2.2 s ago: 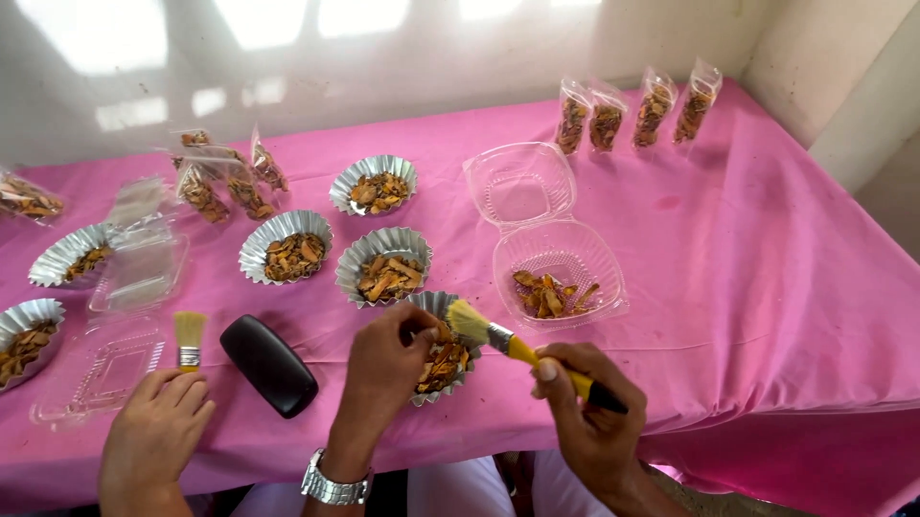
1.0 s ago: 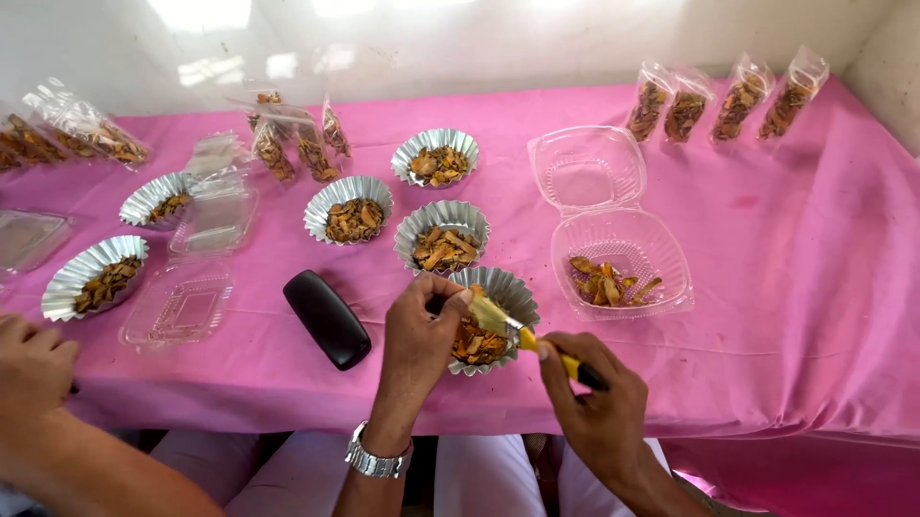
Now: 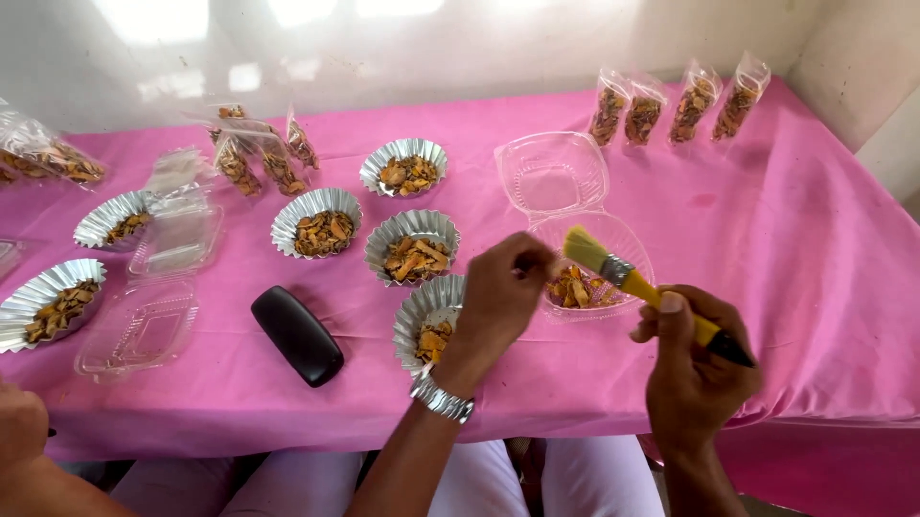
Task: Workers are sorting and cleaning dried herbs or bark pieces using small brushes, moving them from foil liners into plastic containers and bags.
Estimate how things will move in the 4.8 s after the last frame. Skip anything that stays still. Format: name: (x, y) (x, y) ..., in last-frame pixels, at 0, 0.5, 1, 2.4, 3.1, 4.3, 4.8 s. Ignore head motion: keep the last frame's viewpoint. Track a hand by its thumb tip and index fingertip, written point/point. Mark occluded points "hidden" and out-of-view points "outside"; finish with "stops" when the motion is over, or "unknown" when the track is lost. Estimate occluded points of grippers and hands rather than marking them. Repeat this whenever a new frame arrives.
yellow paintbrush with black tip: (650, 294) (631, 308) (533, 338) (515, 355) (516, 355) (622, 324) (508, 365)
dried herb piece: hidden hidden (456, 311) (449, 306) (444, 293) hidden hidden
left hand: (556, 265)/(558, 263) (461, 332)/(466, 331) (451, 318)/(458, 302) (441, 295)/(441, 301) (443, 301)/(444, 314) (445, 345)/(461, 335) (442, 316)/(444, 331)
right hand: (675, 300)/(673, 290) (652, 315)/(651, 308) (545, 348)/(541, 340) (526, 358)/(521, 355) (528, 375)/(529, 360) (641, 333)/(641, 327) (518, 374)/(510, 370)

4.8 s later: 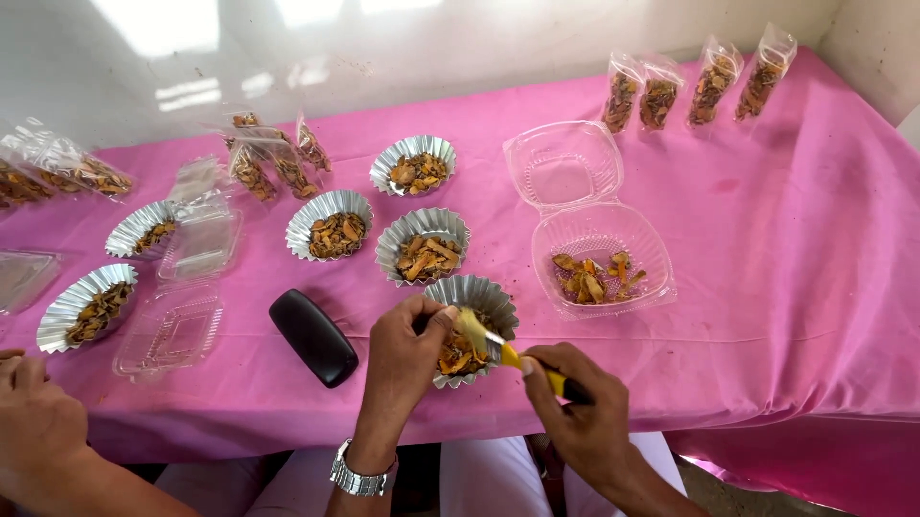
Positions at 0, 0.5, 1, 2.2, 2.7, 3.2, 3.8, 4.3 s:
yellow paintbrush with black tip: (517, 359) (500, 362) (506, 364) (608, 293) (640, 290) (577, 328) (521, 355) (515, 347)
dried herb piece: (457, 312) (435, 307) (432, 322) (490, 293) hidden hidden hidden hidden
dried herb piece: hidden hidden hidden hidden hidden (468, 327) (448, 303) (446, 296)
left hand: (452, 311)/(454, 326) (435, 303)/(437, 319) (437, 329)/(440, 323) (486, 296)/(488, 298) (463, 341)/(468, 325) (466, 328)/(466, 327) (435, 302)/(437, 306) (438, 302)/(431, 312)
right hand: (528, 368)/(521, 363) (510, 373)/(508, 367) (520, 386)/(516, 369) (621, 301)/(624, 294) (658, 296)/(662, 289) (587, 339)/(587, 332) (533, 363)/(525, 357) (526, 356)/(519, 346)

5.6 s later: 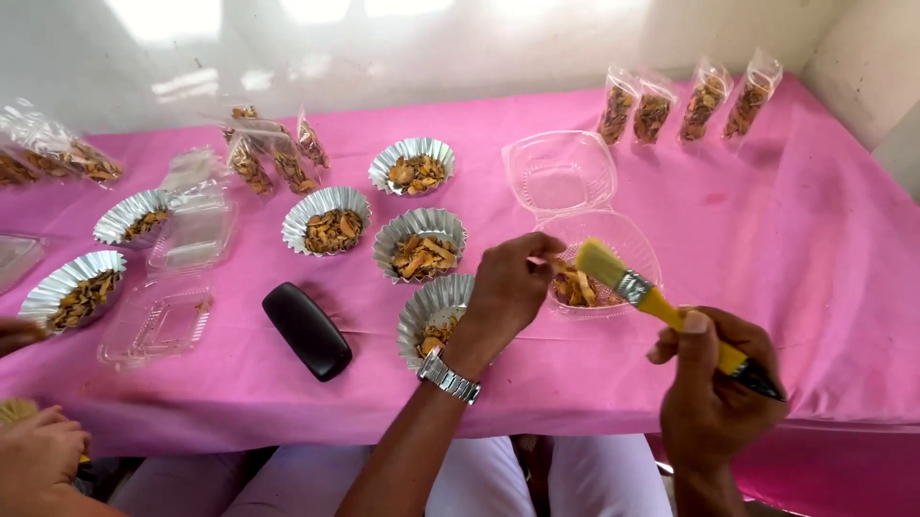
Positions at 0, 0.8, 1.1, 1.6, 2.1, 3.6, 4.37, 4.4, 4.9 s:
yellow paintbrush with black tip: (670, 313) (582, 335) (526, 349) (508, 360) (491, 363) (520, 356) (652, 292) (657, 293) (603, 321)
dried herb piece: hidden hidden (455, 323) (434, 307) (441, 303) (432, 309) hidden hidden hidden
left hand: (548, 262)/(566, 248) (431, 346)/(435, 339) (455, 317)/(457, 326) (433, 307)/(445, 307) (431, 309)/(443, 312) (423, 299)/(438, 317) (551, 270)/(535, 257) (550, 270)/(536, 244) (442, 333)/(445, 336)
right hand: (697, 319)/(699, 316) (597, 343)/(599, 335) (538, 365)/(533, 350) (518, 376)/(517, 366) (500, 374)/(498, 374) (534, 370)/(531, 360) (677, 298)/(680, 303) (683, 298)/(687, 303) (616, 329)/(619, 332)

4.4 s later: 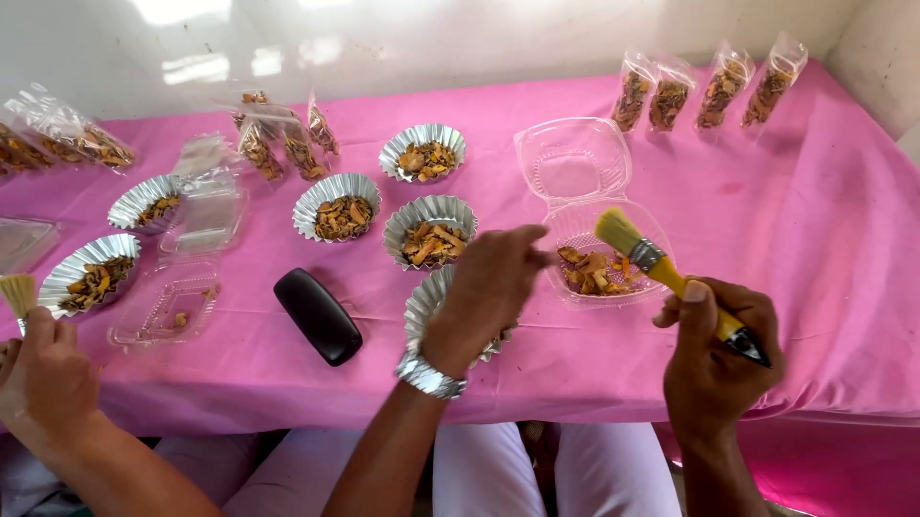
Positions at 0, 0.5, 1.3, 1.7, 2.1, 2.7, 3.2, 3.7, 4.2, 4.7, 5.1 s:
yellow paintbrush with black tip: (673, 281) (617, 309) (504, 354) (519, 359) (535, 346) (531, 354) (676, 289) (647, 295) (556, 332) (508, 366) (519, 365)
left hand: (562, 258)/(548, 232) (452, 321)/(455, 324) (444, 291)/(445, 299) (442, 290)/(428, 288) (449, 312)/(456, 299) (442, 297)/(449, 307) (575, 257)/(581, 232) (472, 349)/(464, 338) (439, 336)/(458, 333) (428, 297)/(429, 303) (437, 300)/(433, 317)
right hand: (700, 287)/(703, 292) (629, 317)/(633, 320) (513, 371)/(511, 364) (529, 371)/(526, 369) (549, 359)/(545, 351) (543, 369)/(543, 365) (699, 299)/(705, 294) (667, 309)/(667, 307) (570, 343)/(566, 340) (520, 369)/(514, 374) (537, 380)/(533, 371)

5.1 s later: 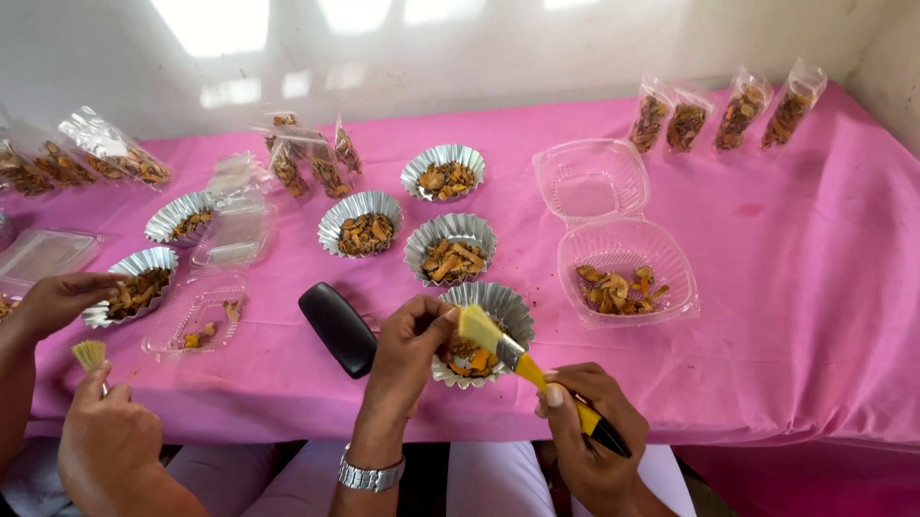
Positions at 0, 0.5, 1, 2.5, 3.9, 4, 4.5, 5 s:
yellow paintbrush with black tip: (536, 376) (536, 362) (514, 366) (737, 297) (524, 362) (542, 359) (535, 346) (560, 345)
left hand: (456, 312)/(451, 329) (466, 315)/(462, 306) (453, 322)/(478, 313) (513, 263)/(519, 285) (455, 320)/(466, 318) (447, 319)/(459, 319) (448, 313)/(455, 306) (465, 311)/(462, 318)
right hand: (554, 392)/(550, 383) (550, 375)/(547, 369) (524, 381)/(523, 369) (781, 314)/(779, 317) (537, 374)/(530, 369) (558, 373)/(550, 366) (547, 356)/(539, 349) (578, 362)/(573, 351)

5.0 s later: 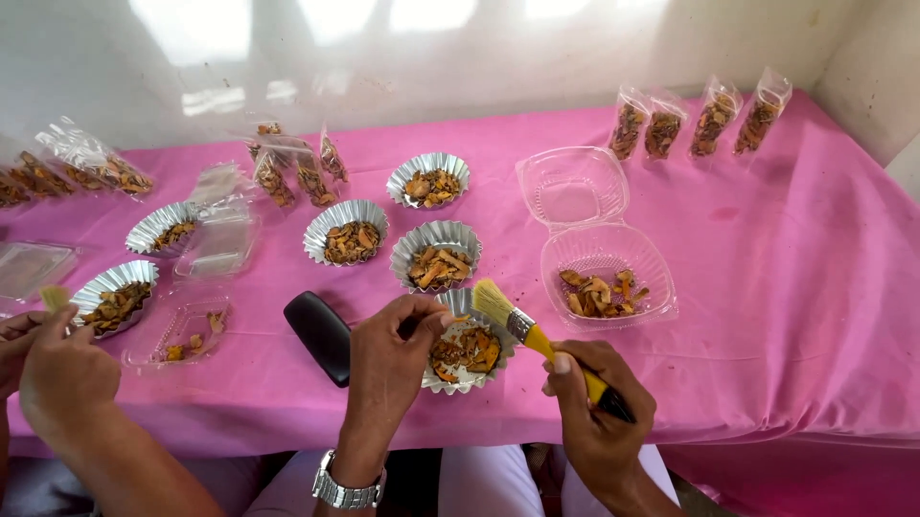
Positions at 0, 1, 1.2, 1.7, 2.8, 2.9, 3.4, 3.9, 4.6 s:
yellow paintbrush with black tip: (545, 346) (611, 305) (666, 296) (612, 317) (509, 368) (515, 352) (645, 303) (645, 306) (541, 339)
bright orange dried herb piece: (451, 319) (512, 288) (609, 310) stops
dried herb piece: hidden hidden hidden hidden (441, 321) (448, 313) (542, 279) hidden hidden
left hand: (452, 315)/(450, 322) (506, 276)/(506, 297) (569, 262)/(551, 244) (464, 339)/(482, 339) (442, 326)/(445, 325) (443, 321)/(442, 325) (533, 280)/(541, 286) (485, 356)/(478, 353) (453, 309)/(452, 317)
right hand: (562, 362)/(558, 352) (620, 324)/(620, 314) (683, 304)/(688, 301) (628, 323)/(625, 314) (517, 385)/(514, 369) (528, 369)/(522, 353) (663, 308)/(663, 299) (665, 306)/(659, 302) (555, 350)/(551, 339)

